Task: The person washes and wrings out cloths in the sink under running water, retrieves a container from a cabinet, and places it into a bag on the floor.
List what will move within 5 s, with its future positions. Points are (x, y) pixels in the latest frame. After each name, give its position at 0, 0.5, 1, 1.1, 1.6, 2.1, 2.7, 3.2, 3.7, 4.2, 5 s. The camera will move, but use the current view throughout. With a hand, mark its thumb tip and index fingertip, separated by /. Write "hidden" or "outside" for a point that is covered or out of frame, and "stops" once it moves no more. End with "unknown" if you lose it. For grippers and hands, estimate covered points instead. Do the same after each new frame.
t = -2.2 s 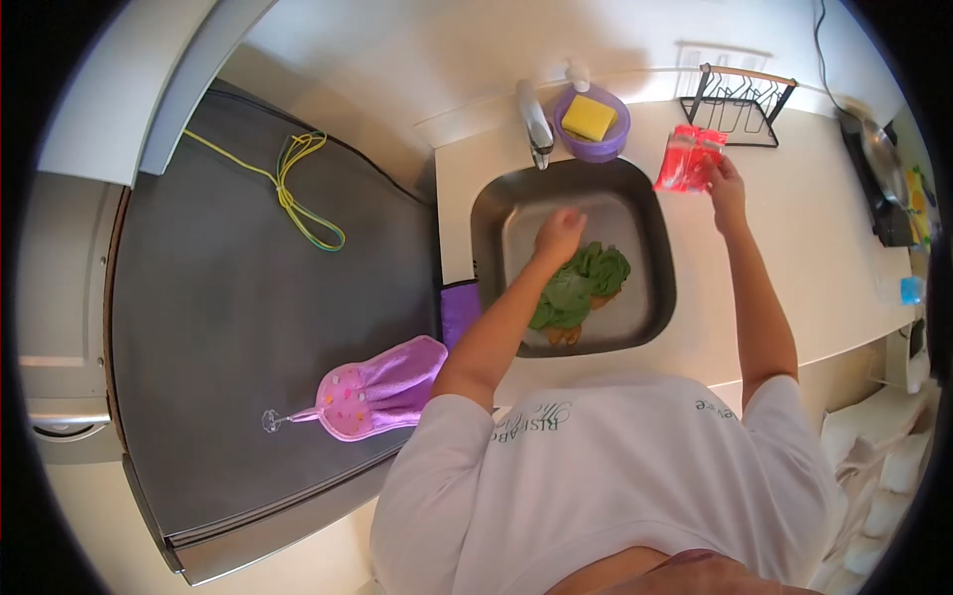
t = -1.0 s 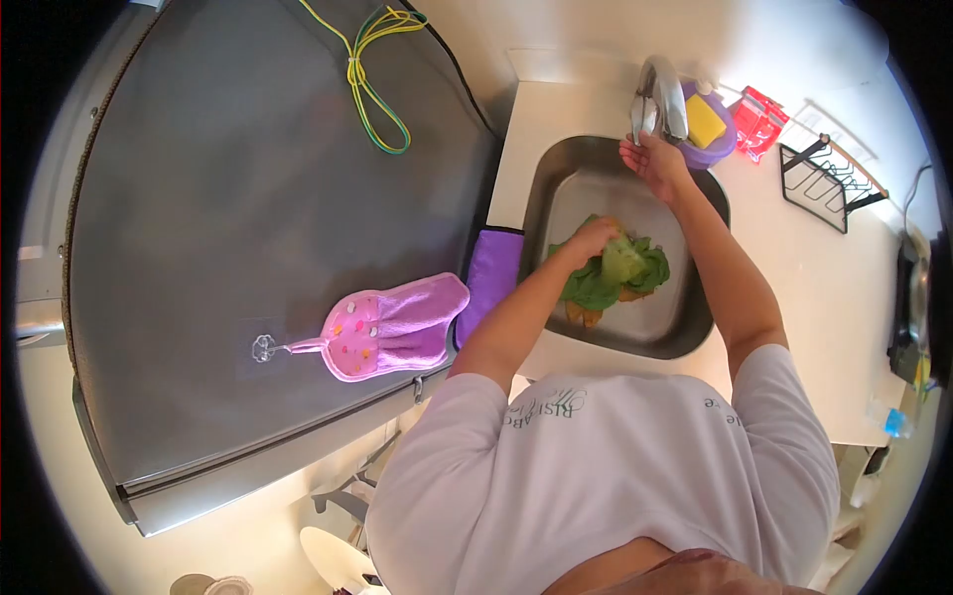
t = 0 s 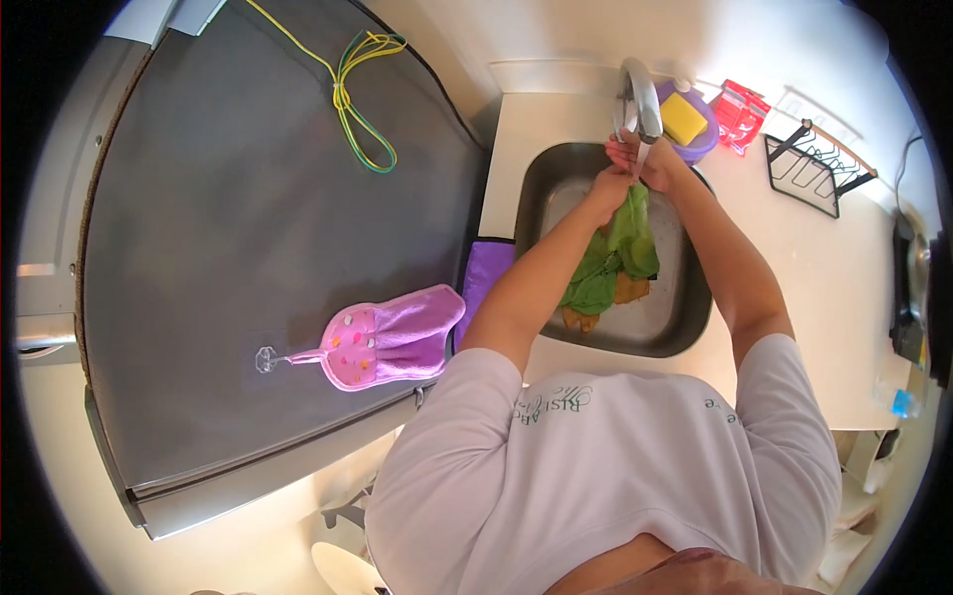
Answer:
light green cloth: (633, 231) (612, 199) (618, 198) (620, 201) (627, 226) (646, 231) (649, 217) (611, 212) (610, 209) (607, 219) (619, 213)
left hand: (635, 172)/(638, 175) (570, 169)/(588, 175) (618, 187)/(632, 191) (620, 193)/(633, 198) (628, 186)/(642, 192) (648, 189)/(653, 195) (643, 182)/(644, 191) (609, 194)/(623, 198) (604, 180)/(622, 186) (604, 201)/(613, 197) (610, 181)/(627, 182)
right hand: (624, 127)/(612, 138) (642, 180)/(626, 185) (605, 199)/(614, 194) (609, 196)/(618, 190) (623, 189)/(631, 186) (655, 173)/(647, 177) (663, 175)/(644, 183) (606, 194)/(612, 198) (615, 189)/(619, 191) (603, 197)/(611, 191) (619, 177)/(626, 180)

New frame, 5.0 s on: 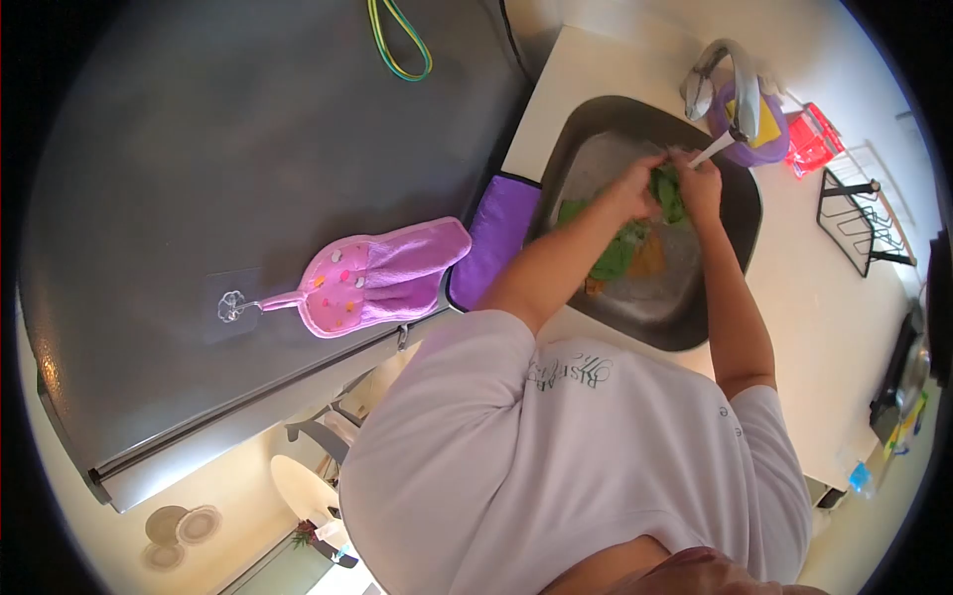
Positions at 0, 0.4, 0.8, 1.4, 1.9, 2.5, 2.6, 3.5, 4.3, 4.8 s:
light green cloth: (669, 193) (670, 205) (667, 208) (710, 185) (668, 175) (677, 202) (680, 187) (669, 179) (679, 194) (674, 197)
left hand: (664, 154)/(682, 161) (675, 163)/(695, 183) (700, 180)/(698, 174) (682, 169)/(672, 172) (630, 114)/(639, 124) (679, 158)/(694, 174) (665, 146)/(681, 161) (662, 147)/(679, 161) (682, 151)/(695, 164) (682, 157)/(692, 164)
right hand: (676, 153)/(680, 158) (683, 165)/(687, 166) (686, 151)/(680, 148) (725, 142)/(721, 147) (704, 165)/(693, 159) (691, 174)/(691, 171) (703, 171)/(697, 166) (655, 170)/(663, 166) (690, 161)/(695, 161) (676, 158)/(688, 153)

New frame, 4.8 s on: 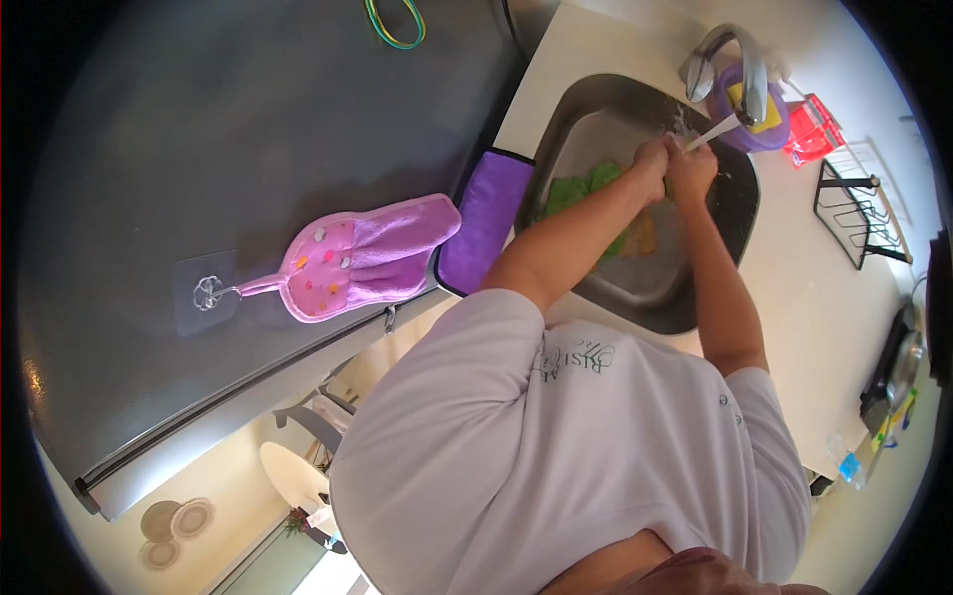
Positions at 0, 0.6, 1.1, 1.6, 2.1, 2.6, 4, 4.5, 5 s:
light green cloth: (672, 178) (666, 182) (664, 162) (659, 158) (663, 153) (659, 153) (654, 186) (662, 226) (646, 217)
left hand: (680, 139)/(690, 147) (665, 126)/(675, 153) (661, 119)/(680, 130) (666, 154)/(677, 165) (662, 150)/(676, 154) (660, 124)/(686, 145) (627, 145)/(637, 153) (673, 186)/(664, 187) (671, 199)/(663, 192)
right hand: (674, 139)/(687, 135) (658, 152)/(657, 147) (685, 153)/(665, 154) (645, 155)/(659, 148) (640, 158)/(647, 147) (645, 151)/(655, 154) (677, 158)/(668, 158) (687, 201)/(645, 189) (624, 237)/(621, 238)

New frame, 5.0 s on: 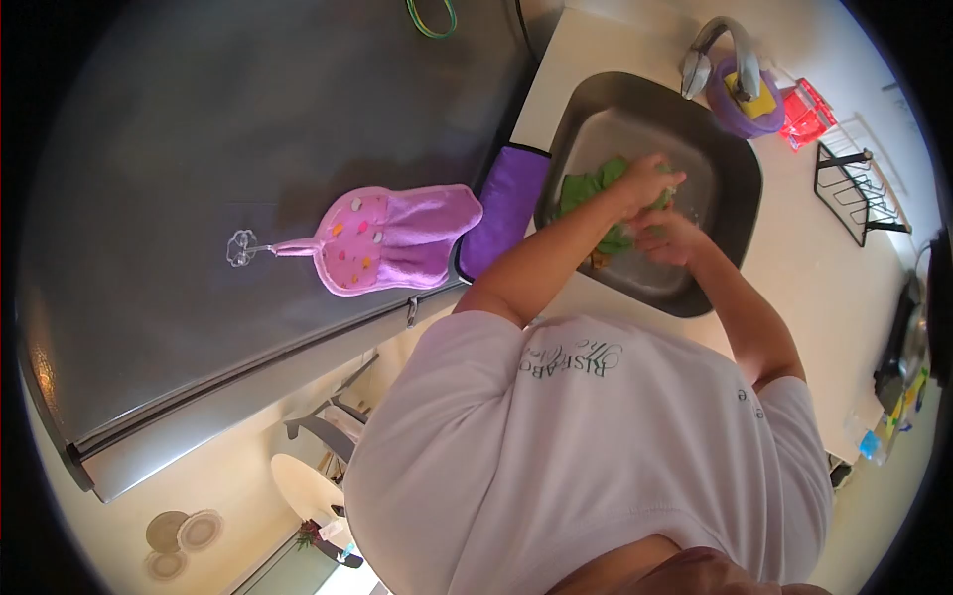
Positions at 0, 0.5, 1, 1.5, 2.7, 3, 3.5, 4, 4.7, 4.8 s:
light green cloth: (660, 198) (641, 200) (611, 228) (539, 262) (570, 274) stops
purple cloth with black trim: (503, 211) (503, 211) (503, 211) (539, 181) (864, 401) (835, 323) (835, 304) (840, 251) (850, 240) (849, 241)
black wire rack with wooden handle: (856, 193) (856, 193) (856, 193) (856, 193) (856, 193) (856, 193) (859, 196) (888, 207) (874, 218) (872, 219)
left hand: (681, 181)/(673, 176) (629, 190)/(630, 187) (592, 197)/(597, 197) (509, 232)/(504, 226) (832, 380)/(833, 372) (856, 267)/(855, 254) (893, 206)/(891, 190) (920, 220)/(914, 207) (907, 232)/(900, 220) (904, 235)/(898, 223)
right hand: (640, 219)/(637, 221) (618, 224)/(624, 224) (589, 171)/(595, 137) (594, 172)/(611, 158) (894, 416)/(894, 410) (874, 327)/(866, 329) (833, 298)/(854, 280) (841, 241)/(855, 225) (839, 281)/(857, 270) (840, 286)/(857, 275)

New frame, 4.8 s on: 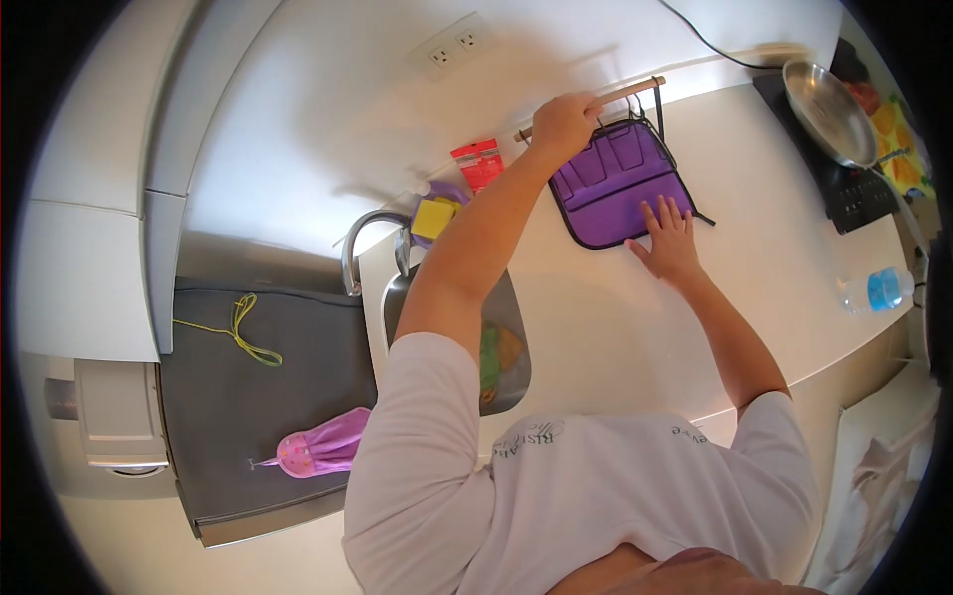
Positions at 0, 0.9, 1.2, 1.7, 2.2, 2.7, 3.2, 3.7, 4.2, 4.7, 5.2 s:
light green cloth: (383, 433) (383, 433) (369, 444) (382, 445) (316, 450) (276, 451) (315, 422) (336, 420) (348, 403) (338, 404) (340, 401)
left hand: (603, 109)/(590, 113) (501, 330)/(496, 314) (410, 424)/(400, 417) (376, 429)/(371, 421) (298, 408)/(287, 387) (270, 415)/(259, 385) (292, 414)/(292, 404) (353, 439)/(349, 428) (392, 442)/(390, 437) (383, 443)/(377, 436) (398, 447)/(395, 441)
right hand: (632, 241)/(649, 202) (594, 311)/(596, 279) (475, 395)/(472, 379) (397, 427)/(397, 415) (362, 395)/(350, 378) (375, 371)/(372, 383) (357, 339)/(358, 330) (343, 336)/(337, 332) (367, 332)/(359, 321) (358, 326)/(350, 323) (462, 364)/(464, 355)

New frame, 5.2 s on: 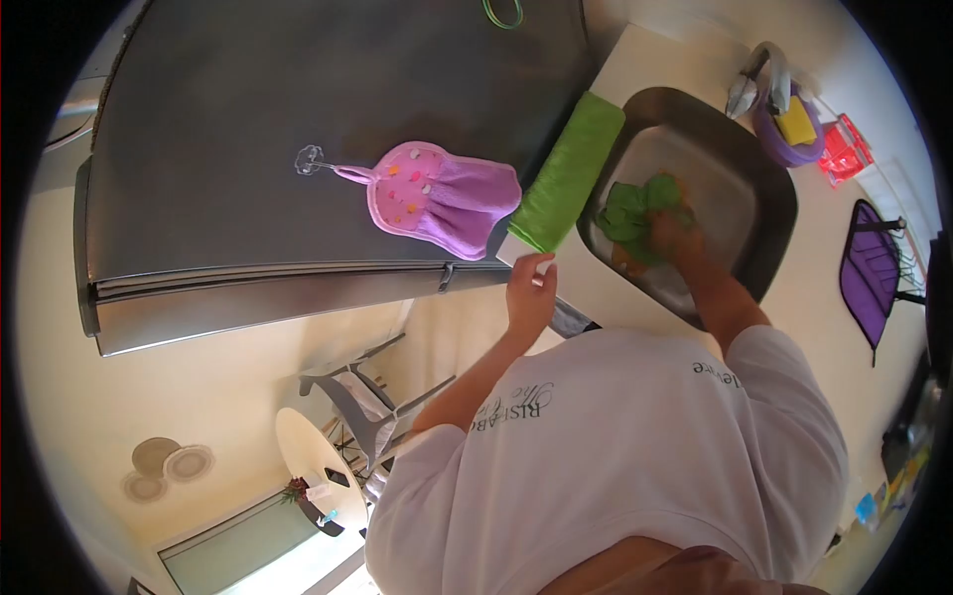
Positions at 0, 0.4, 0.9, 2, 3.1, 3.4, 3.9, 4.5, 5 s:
red detergent packet: (843, 150) (843, 150) (843, 150) (795, 222) (738, 204) (738, 205) (762, 222) (759, 211) (724, 184)
dark green cloth: (639, 214) (670, 211) (715, 213) (691, 237) stops
orange cloth: (634, 259) (677, 239) (690, 246) (667, 243) stops
left hand: (553, 269)/(552, 258) (638, 189)/(639, 210) (722, 195)/(701, 195) (787, 188)/(785, 187) (700, 197)/(699, 190) (701, 195)/(701, 189) (729, 215)/(731, 210) (730, 203)/(730, 199) (696, 184)/(694, 187)
right hand: (648, 224)/(653, 216) (682, 196)/(679, 198) (829, 180)/(851, 192) (820, 264)/(809, 233) (735, 234)/(743, 222) (737, 232)/(749, 217) (767, 253)/(778, 244) (768, 239)/(778, 232) (730, 210)/(742, 199)

